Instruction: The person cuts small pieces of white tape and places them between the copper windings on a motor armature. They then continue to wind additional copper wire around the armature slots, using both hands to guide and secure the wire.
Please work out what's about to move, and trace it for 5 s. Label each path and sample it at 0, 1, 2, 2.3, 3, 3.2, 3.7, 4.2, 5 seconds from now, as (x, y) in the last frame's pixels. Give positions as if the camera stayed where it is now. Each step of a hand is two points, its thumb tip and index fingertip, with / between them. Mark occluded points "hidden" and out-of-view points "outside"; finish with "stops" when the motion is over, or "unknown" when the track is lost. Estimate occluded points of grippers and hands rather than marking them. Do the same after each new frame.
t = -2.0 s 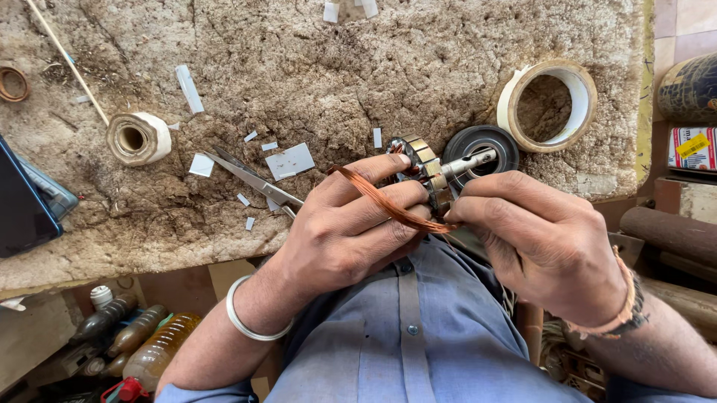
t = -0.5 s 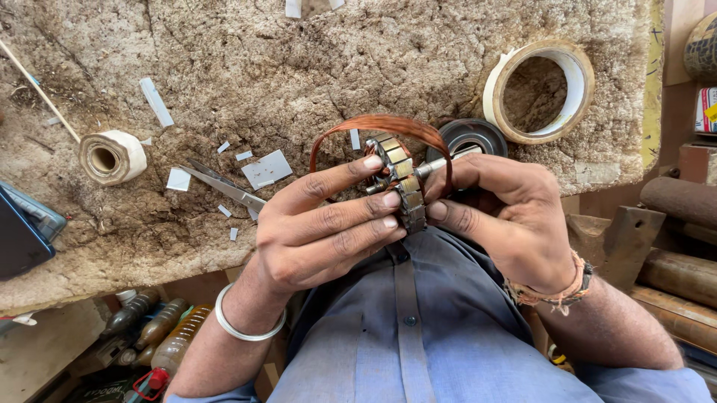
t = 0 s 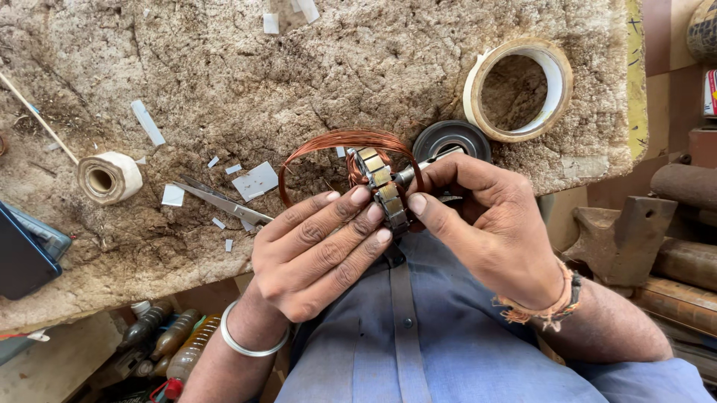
loop of copper wire coil: (351, 154) (346, 166) (336, 177) (333, 181) (348, 207) (354, 192) (346, 216) (338, 240) (343, 242)
left hand: (367, 247)/(386, 228) (378, 210)/(369, 209) (376, 215)/(365, 208) (393, 218)/(387, 192) (317, 192)/(323, 184) (357, 217)/(369, 183) (382, 195)/(369, 183) (384, 201)/(377, 189) (383, 208)/(378, 203)
right hand: (417, 205)/(410, 190) (414, 203)/(414, 193) (410, 198)/(409, 173) (413, 195)/(411, 172) (416, 201)/(411, 179) (411, 206)/(408, 181) (410, 194)/(406, 171) (408, 193)/(407, 178) (409, 201)/(409, 187)

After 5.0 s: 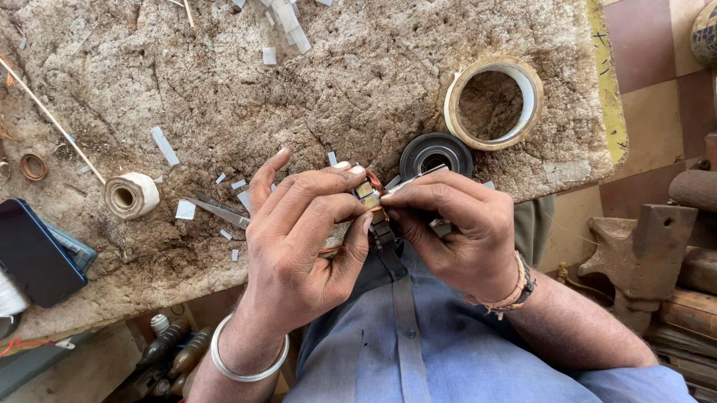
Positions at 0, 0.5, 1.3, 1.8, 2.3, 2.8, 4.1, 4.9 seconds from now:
loop of copper wire coil: (330, 246) (327, 247) (321, 248) (331, 248) (341, 249) (350, 250) (334, 243) (327, 246)
left hand: (366, 214)/(360, 209) (359, 225)/(356, 220) (360, 216)/(351, 214) (360, 204)/(350, 201) (349, 217)/(347, 206) (343, 231)/(353, 207) (345, 241)/(354, 211) (307, 263)/(287, 223)
right hand: (394, 208)/(390, 195) (387, 217)/(389, 201) (388, 218)/(390, 207) (389, 212)/(388, 201) (391, 216)/(391, 200) (396, 211)/(393, 197) (373, 229)/(391, 204) (372, 225)/(395, 211)

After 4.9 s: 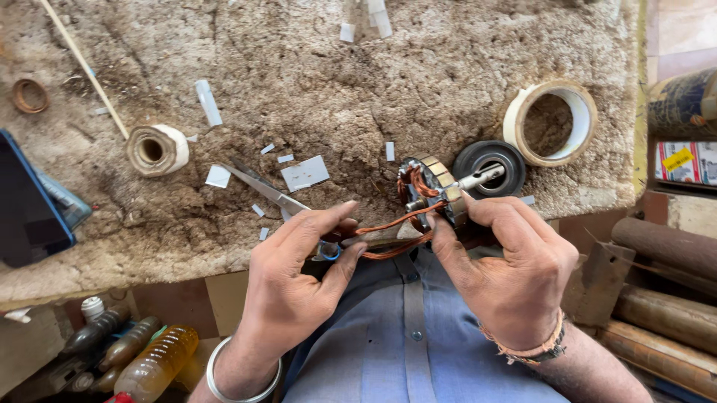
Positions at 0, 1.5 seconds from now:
left hand: (361, 250)/(353, 206) (295, 204)/(304, 215)

